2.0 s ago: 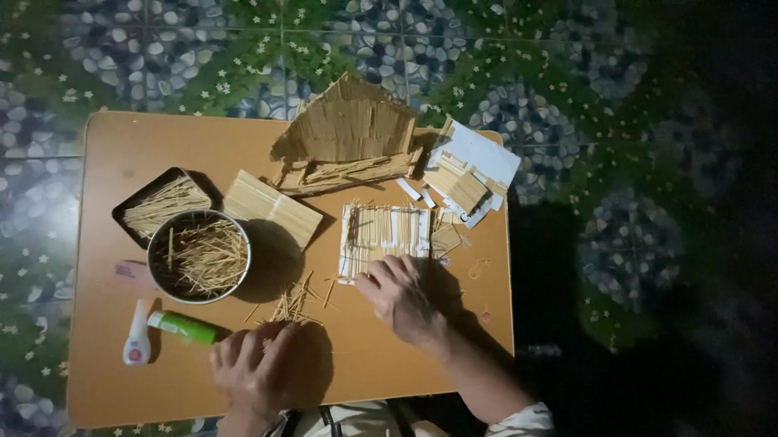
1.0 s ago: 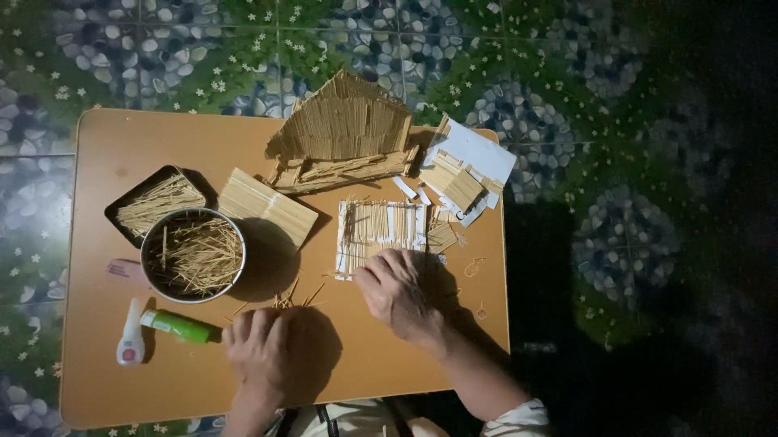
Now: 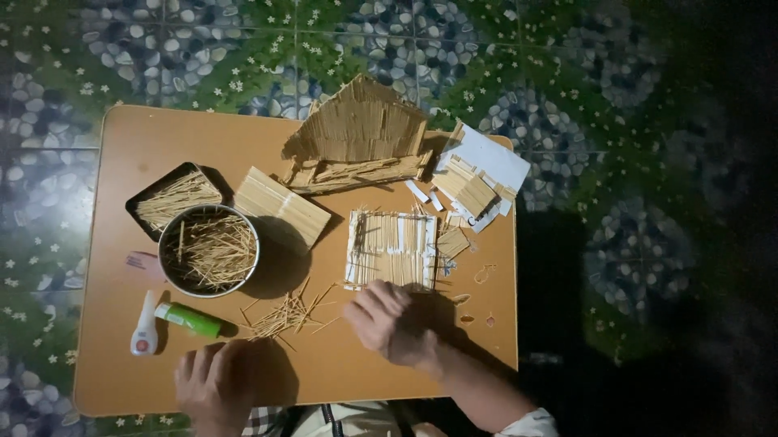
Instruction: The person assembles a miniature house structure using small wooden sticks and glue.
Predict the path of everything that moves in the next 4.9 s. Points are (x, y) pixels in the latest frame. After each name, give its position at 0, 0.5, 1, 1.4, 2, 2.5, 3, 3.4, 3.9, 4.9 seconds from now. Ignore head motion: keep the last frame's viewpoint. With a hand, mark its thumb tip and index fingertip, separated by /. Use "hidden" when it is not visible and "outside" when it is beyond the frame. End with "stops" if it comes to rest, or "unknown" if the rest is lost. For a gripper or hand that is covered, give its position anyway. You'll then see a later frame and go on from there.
thin wooden stick: hidden (354, 285) (355, 289) (355, 289) (354, 296) (352, 303) (352, 279) (353, 278) (357, 284) (362, 286)
left hand: (243, 361)/(240, 340) (253, 358)/(257, 332) (260, 350)/(264, 329) (292, 326)/(304, 304) (318, 348)/(307, 309) (317, 324)/(316, 297) (325, 303)/(323, 273) (342, 294)/(337, 265) (343, 295)/(349, 276) (358, 295)/(357, 282)
right hand: (354, 303)/(360, 319) (361, 292)/(356, 287) (357, 293)/(361, 297) (360, 297)/(360, 299) (391, 262)/(390, 262) (356, 301)/(357, 304) (372, 273)/(371, 283) (375, 269)/(377, 282) (371, 275)/(367, 280) (371, 281)/(367, 279)

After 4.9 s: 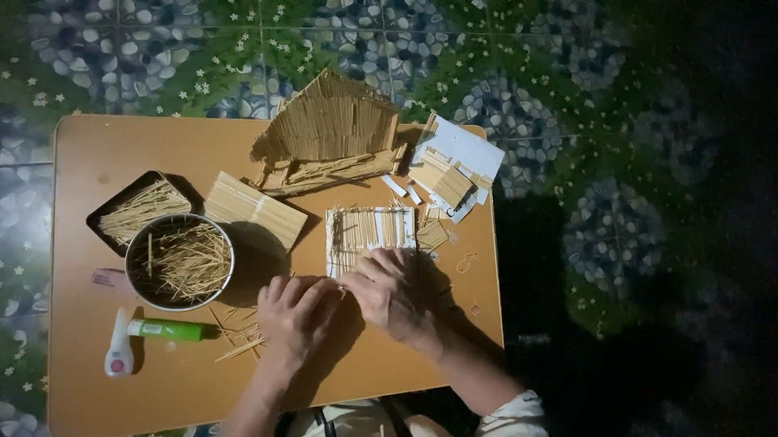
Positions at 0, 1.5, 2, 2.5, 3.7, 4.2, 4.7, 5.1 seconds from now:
left hand: (335, 295)/(333, 282) (329, 285)/(327, 280) (328, 290)/(327, 284) (322, 298)/(319, 279) (317, 295)/(324, 288) (319, 298)/(325, 287) stops
right hand: (346, 281)/(342, 279) (350, 284)/(351, 293) (352, 283)/(348, 290) (350, 280)/(339, 284) (351, 286)/(338, 286) (351, 282)/(336, 288) (351, 284)/(338, 287) (353, 279)/(342, 283)

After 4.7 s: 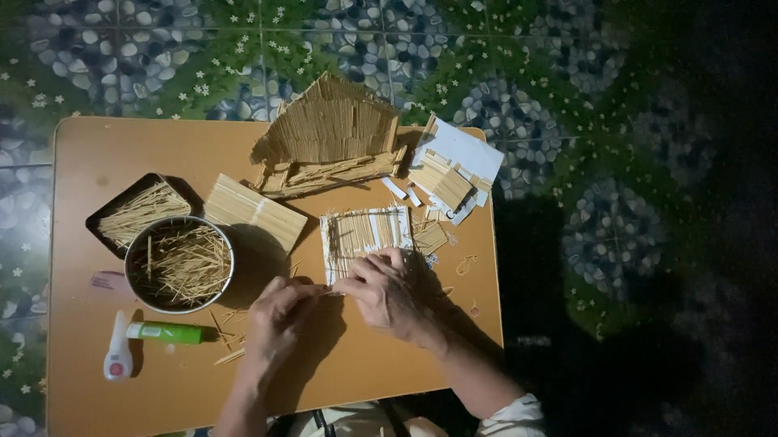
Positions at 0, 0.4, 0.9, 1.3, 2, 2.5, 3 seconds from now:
left hand: (318, 304)/(325, 291) (320, 303)/(325, 293) (321, 296)/(327, 287) (325, 301)/(328, 289) (318, 301)/(328, 291) (337, 315)/(333, 293) (323, 310)/(325, 299)

